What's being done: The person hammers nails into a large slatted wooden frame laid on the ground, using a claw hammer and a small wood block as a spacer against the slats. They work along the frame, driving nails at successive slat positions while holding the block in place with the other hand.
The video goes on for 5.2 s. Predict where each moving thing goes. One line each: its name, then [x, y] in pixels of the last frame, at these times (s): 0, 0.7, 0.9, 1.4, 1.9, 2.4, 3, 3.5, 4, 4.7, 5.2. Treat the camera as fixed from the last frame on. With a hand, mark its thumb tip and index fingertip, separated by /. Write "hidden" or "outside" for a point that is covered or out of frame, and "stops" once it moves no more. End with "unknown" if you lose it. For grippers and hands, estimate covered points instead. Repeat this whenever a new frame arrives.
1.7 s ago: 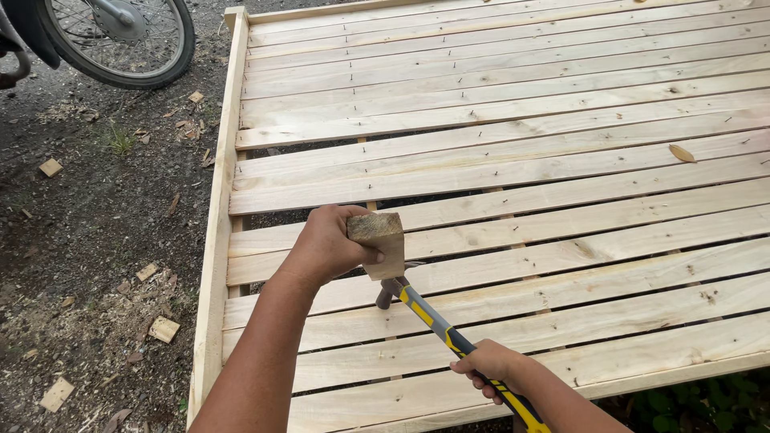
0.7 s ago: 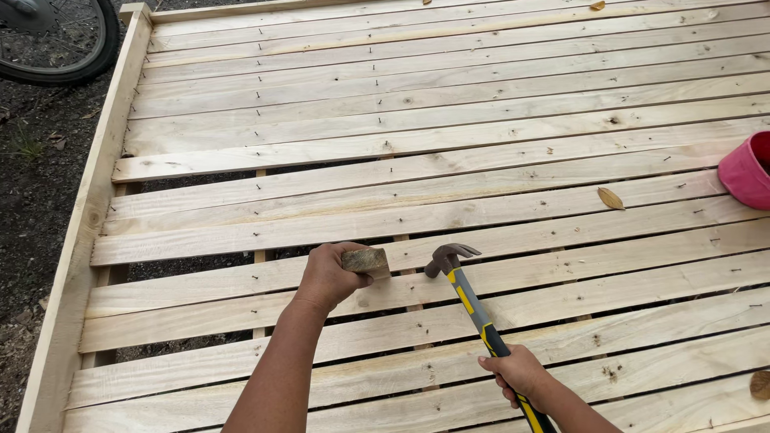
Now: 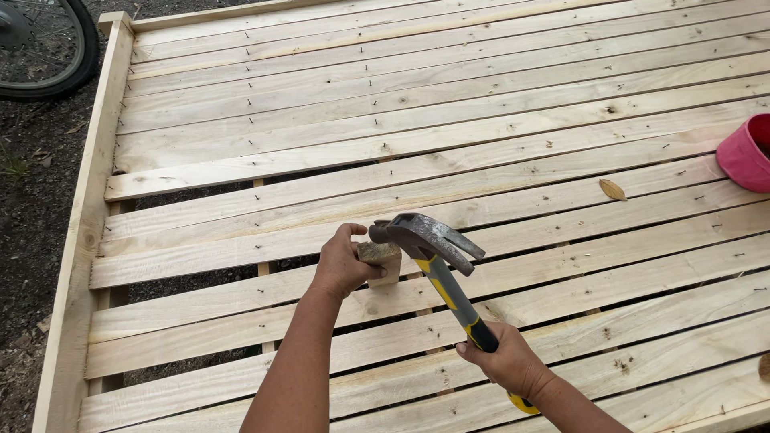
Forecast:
claw hammer with yellow and black handle: [466, 315] [476, 319] [477, 312] [475, 321] [473, 325] [492, 319] [498, 340] [496, 329] [497, 322] [482, 330] [484, 335]
left hand: [387, 277]/[367, 233] [393, 282]/[377, 244] [392, 287]/[373, 246] [387, 286]/[366, 245] [390, 285]/[363, 244] [391, 284]/[372, 246] [393, 286]/[377, 252] [387, 285]/[381, 259] [385, 285]/[379, 259] [387, 287]/[381, 260] [388, 293]/[385, 270]
right hand: [454, 345]/[475, 356] [470, 356]/[492, 363] [470, 351]/[488, 359] [470, 360]/[490, 366] [474, 362]/[500, 366] [488, 355]/[506, 363] [487, 367]/[497, 375] [486, 354]/[508, 365] [489, 348]/[508, 360] [495, 369]/[509, 375] [502, 375]/[508, 374]

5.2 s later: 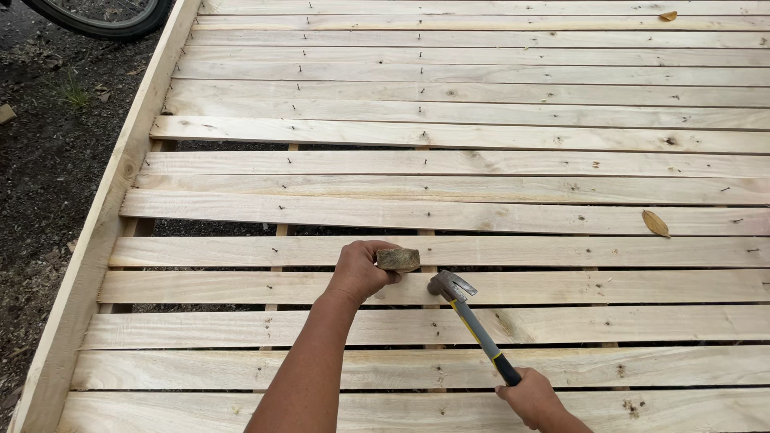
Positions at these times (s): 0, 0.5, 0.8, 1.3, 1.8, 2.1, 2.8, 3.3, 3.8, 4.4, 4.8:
claw hammer with yellow and black handle: [487, 345] [489, 347] [486, 347] [484, 349] [474, 224] [456, 285] [489, 185] [457, 291] [479, 297] [471, 312] [474, 317]
small wood block: [398, 261] [400, 260] [391, 150] [404, 241] [405, 235] [403, 241] [397, 235] [399, 247] [399, 226] [402, 189] [407, 224]
left hand: [399, 280]/[401, 256] [404, 278]/[405, 253] [386, 169]/[382, 139] [408, 253]/[411, 230] [408, 251]/[409, 228] [406, 252]/[410, 230] [400, 249]/[401, 228] [402, 259]/[406, 235] [413, 241]/[403, 221] [412, 196]/[405, 176] [420, 240]/[404, 215]
right hand: [498, 389]/[504, 390] [495, 392]/[499, 384] [483, 388]/[498, 388] [480, 389]/[501, 395] [446, 256]/[459, 262] [443, 317]/[462, 316] [459, 217]/[472, 221] [441, 317]/[454, 320] [463, 324]/[478, 328] [470, 352]/[482, 352] [470, 357]/[482, 359]

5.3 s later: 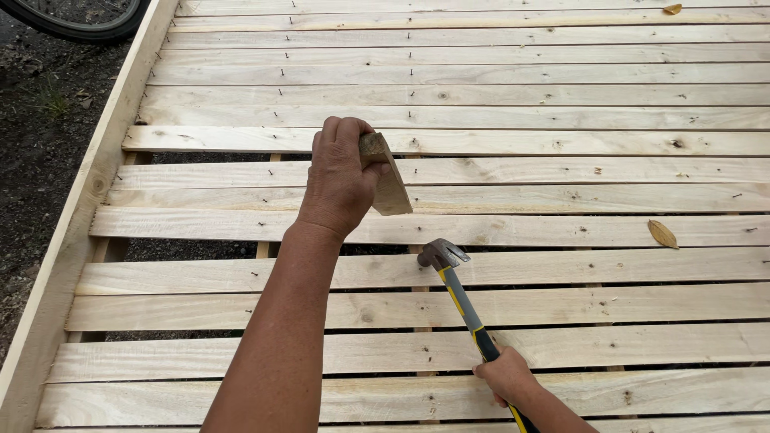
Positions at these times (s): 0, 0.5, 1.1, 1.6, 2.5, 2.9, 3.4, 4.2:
claw hammer with yellow and black handle: [476, 328] [476, 332] [481, 244] [481, 203] [477, 174] [461, 227] [457, 245] [471, 264]
small wood block: [386, 174] [379, 179] [383, 169] [384, 169] [391, 181] [389, 188] [389, 203] [392, 201]
left hand: [383, 169]/[369, 139] [375, 169]/[362, 143] [389, 147]/[370, 138] [389, 137]/[369, 131] [406, 181]/[393, 163] [401, 192]/[393, 172] [402, 202]/[395, 185] [403, 209]/[396, 192]
right hand: [475, 370]/[484, 367] [471, 378]/[485, 378] [458, 273]/[477, 285] [461, 228]/[473, 238] [457, 225]/[477, 237] [449, 273]/[476, 280] [459, 289]/[485, 299] [464, 294]/[487, 309]

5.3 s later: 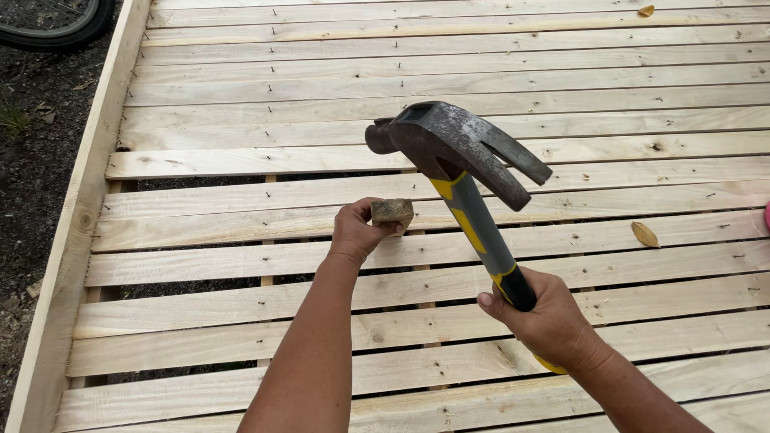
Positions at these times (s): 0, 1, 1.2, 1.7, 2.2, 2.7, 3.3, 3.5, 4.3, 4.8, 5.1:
claw hammer with yellow and black handle: [493, 253] [479, 272] [510, 269] [498, 271] [481, 278] [471, 293] [476, 294] [483, 294] [481, 310] [488, 318] [485, 316]
small wood block: [392, 215] [393, 217] [394, 219] [397, 221] [396, 219] [385, 222] [393, 222] [396, 220] [401, 234] [397, 203] [407, 217]
left hand: [401, 225]/[392, 207] [401, 231]/[392, 209] [402, 232]/[392, 209] [402, 234]/[393, 213] [400, 232]/[392, 212] [397, 235]/[390, 217] [397, 233]/[390, 216] [408, 236]/[394, 212] [415, 246]/[402, 229] [412, 209]/[391, 195] [414, 225]/[400, 188]
right hand: [478, 300]/[507, 312] [473, 313]/[500, 324] [480, 308]/[502, 321] [485, 319]/[507, 330] [479, 322]/[502, 330] [471, 333]/[498, 340] [470, 334]/[492, 340] [471, 330]/[488, 338] [476, 344]/[491, 354] [485, 357]/[499, 362] [483, 355]/[497, 361]

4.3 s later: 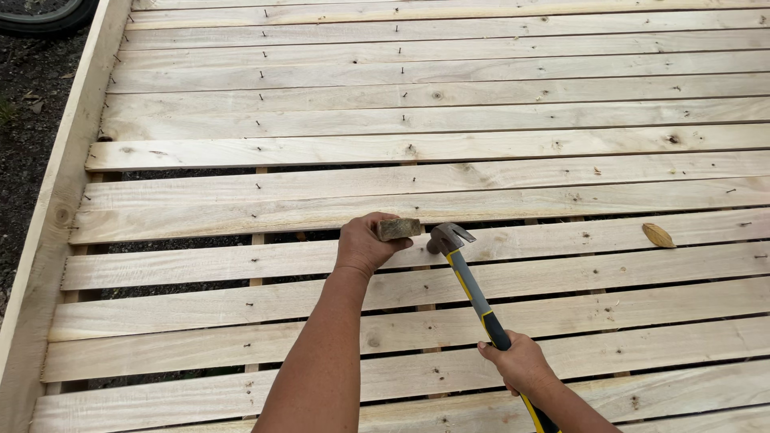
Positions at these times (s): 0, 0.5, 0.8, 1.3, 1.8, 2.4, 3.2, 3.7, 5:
claw hammer with yellow and black handle: [482, 310] [490, 318] [487, 317] [487, 314] [475, 251] [459, 269] [472, 263] [466, 284] [484, 314]
small wood block: [399, 230] [396, 198] [405, 212] [387, 204] [374, 216] [376, 221] [382, 220] stops
left hand: [414, 243]/[400, 225] [411, 204]/[390, 189] [412, 221]/[398, 181] [402, 217]/[384, 199] [384, 226]/[349, 190] [383, 231]/[352, 194] [385, 231]/[356, 198] [386, 233]/[359, 202] [360, 239]/[367, 206]
right hand: [478, 346]/[493, 357] [487, 359]/[501, 364] [484, 357]/[499, 364] [485, 348]/[499, 361] [459, 295]/[477, 308] [457, 308]/[481, 320] [468, 307]/[492, 319] [465, 322]/[493, 333] [492, 346]/[508, 358]

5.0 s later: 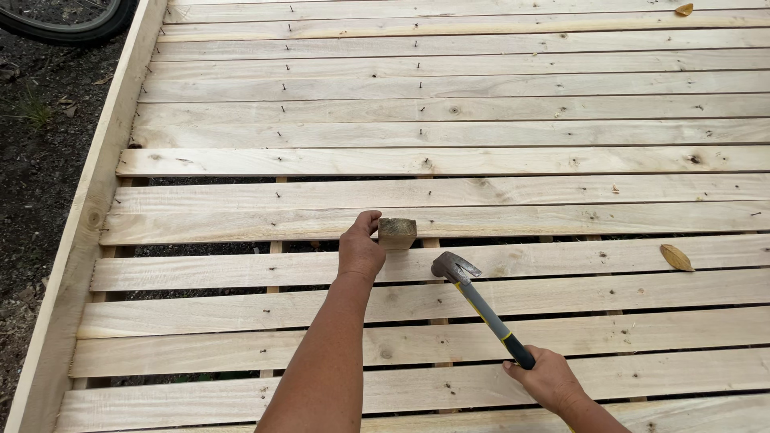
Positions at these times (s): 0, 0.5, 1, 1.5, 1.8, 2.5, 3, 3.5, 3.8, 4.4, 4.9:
claw hammer with yellow and black handle: [496, 327] [499, 305] [489, 318] [488, 310] [489, 312] [474, 316] [484, 312] [485, 314] [485, 311] [485, 316] [478, 317]
small wood block: [397, 233] [396, 232] [398, 236] [404, 235] [402, 241] [395, 243] [390, 244] [395, 248] [381, 243] [389, 249] [425, 258]
left hand: [374, 249]/[381, 216] [378, 246]/[378, 216] [381, 249]/[382, 219] [397, 246]/[392, 206] [402, 260]/[405, 234] [406, 244]/[402, 241] [367, 253]/[379, 239] [385, 260]/[394, 248] [373, 264]/[376, 240] [440, 255]/[442, 251] [408, 269]/[417, 261]
right hand: [503, 361]/[519, 373] [494, 336]/[511, 349] [494, 354]/[514, 366] [495, 347]/[508, 350] [490, 351]/[506, 355] [477, 354]/[487, 359] [481, 347]/[495, 350] [479, 350]/[495, 353] [484, 349]/[499, 354] [477, 352]/[493, 357] [471, 352]/[487, 358]

